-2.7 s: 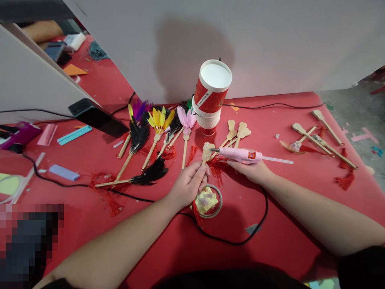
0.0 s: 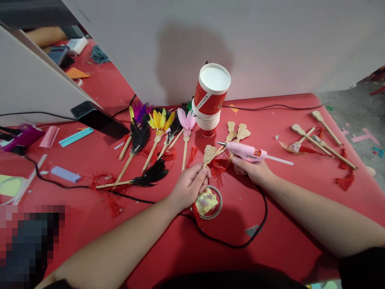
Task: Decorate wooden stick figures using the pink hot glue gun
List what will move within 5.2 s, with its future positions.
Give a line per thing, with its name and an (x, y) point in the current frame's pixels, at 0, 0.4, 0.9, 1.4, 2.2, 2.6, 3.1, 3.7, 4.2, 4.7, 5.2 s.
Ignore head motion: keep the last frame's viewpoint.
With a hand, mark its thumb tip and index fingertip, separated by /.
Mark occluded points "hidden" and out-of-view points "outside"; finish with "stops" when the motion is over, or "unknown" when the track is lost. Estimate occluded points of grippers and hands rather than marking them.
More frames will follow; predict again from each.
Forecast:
pink hot glue gun: (245, 152) (239, 159) stops
right hand: (229, 159)/(222, 155) (223, 166)/(218, 157) stops

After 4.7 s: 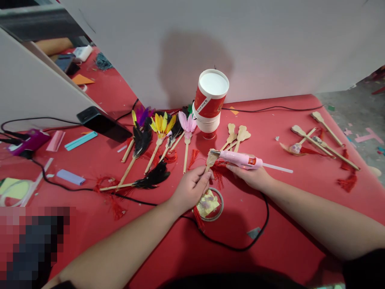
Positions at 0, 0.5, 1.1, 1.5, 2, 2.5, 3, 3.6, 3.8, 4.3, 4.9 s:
right hand: (224, 166)/(219, 156) (225, 166)/(220, 157) (226, 164)/(221, 157) (225, 164)/(222, 159) (226, 164)/(221, 157) (225, 164)/(221, 157) (225, 164)/(220, 156) (228, 163)/(227, 164) (226, 164)/(228, 167) (225, 164)/(225, 165) (224, 165)/(223, 162)

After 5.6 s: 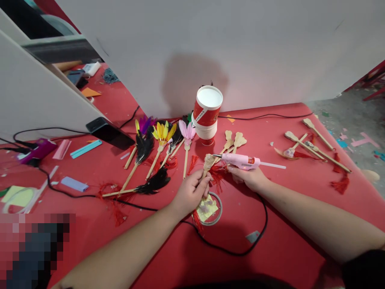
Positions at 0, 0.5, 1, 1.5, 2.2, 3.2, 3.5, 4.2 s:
left hand: (210, 176)/(210, 182) (209, 178)/(212, 181) (209, 179)/(208, 185) (208, 178)/(209, 184) (208, 176)/(210, 183) (208, 175)/(207, 188) (206, 173)/(208, 188) (206, 176)/(205, 190)
right hand: (225, 167)/(228, 171) (223, 168)/(219, 163) (223, 169)/(225, 172) (222, 170)/(218, 164) (222, 168)/(221, 167) (222, 169)/(218, 164) (221, 170)/(216, 164) (221, 173)/(219, 174)

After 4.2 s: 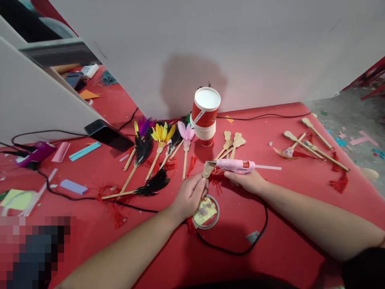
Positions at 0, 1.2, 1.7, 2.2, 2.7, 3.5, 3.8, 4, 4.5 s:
right hand: (220, 174)/(219, 175) (220, 172)/(215, 166) (220, 173)/(216, 168) (219, 174)/(215, 169) (221, 173)/(214, 164) (220, 173)/(216, 170) (220, 173)/(215, 167) (221, 172)/(216, 163) (220, 170)/(222, 171)

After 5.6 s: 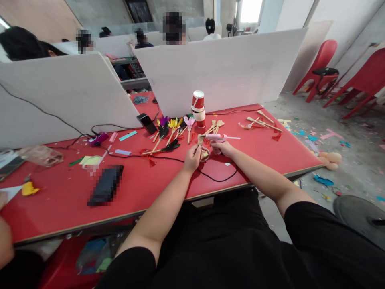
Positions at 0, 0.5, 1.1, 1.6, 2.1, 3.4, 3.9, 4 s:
pink hot glue gun: (215, 137) (222, 141) (219, 144) (221, 144) (218, 146) stops
wooden fan-headed stick with red tassel: (199, 144) (196, 155) (202, 159) stops
left hand: (201, 145)/(204, 151) (199, 156)/(202, 158) (205, 160)/(207, 163) (203, 158)/(205, 162) (202, 158)/(205, 162) (203, 158)/(207, 161) (203, 157)/(206, 158) (204, 158)/(206, 158)
right hand: (208, 145)/(212, 144) (214, 147)/(218, 148) (208, 149)/(213, 150) (211, 149)/(213, 149) (209, 151)/(209, 146) (209, 151)/(207, 147) (211, 153)/(216, 154) (213, 151)/(216, 152)

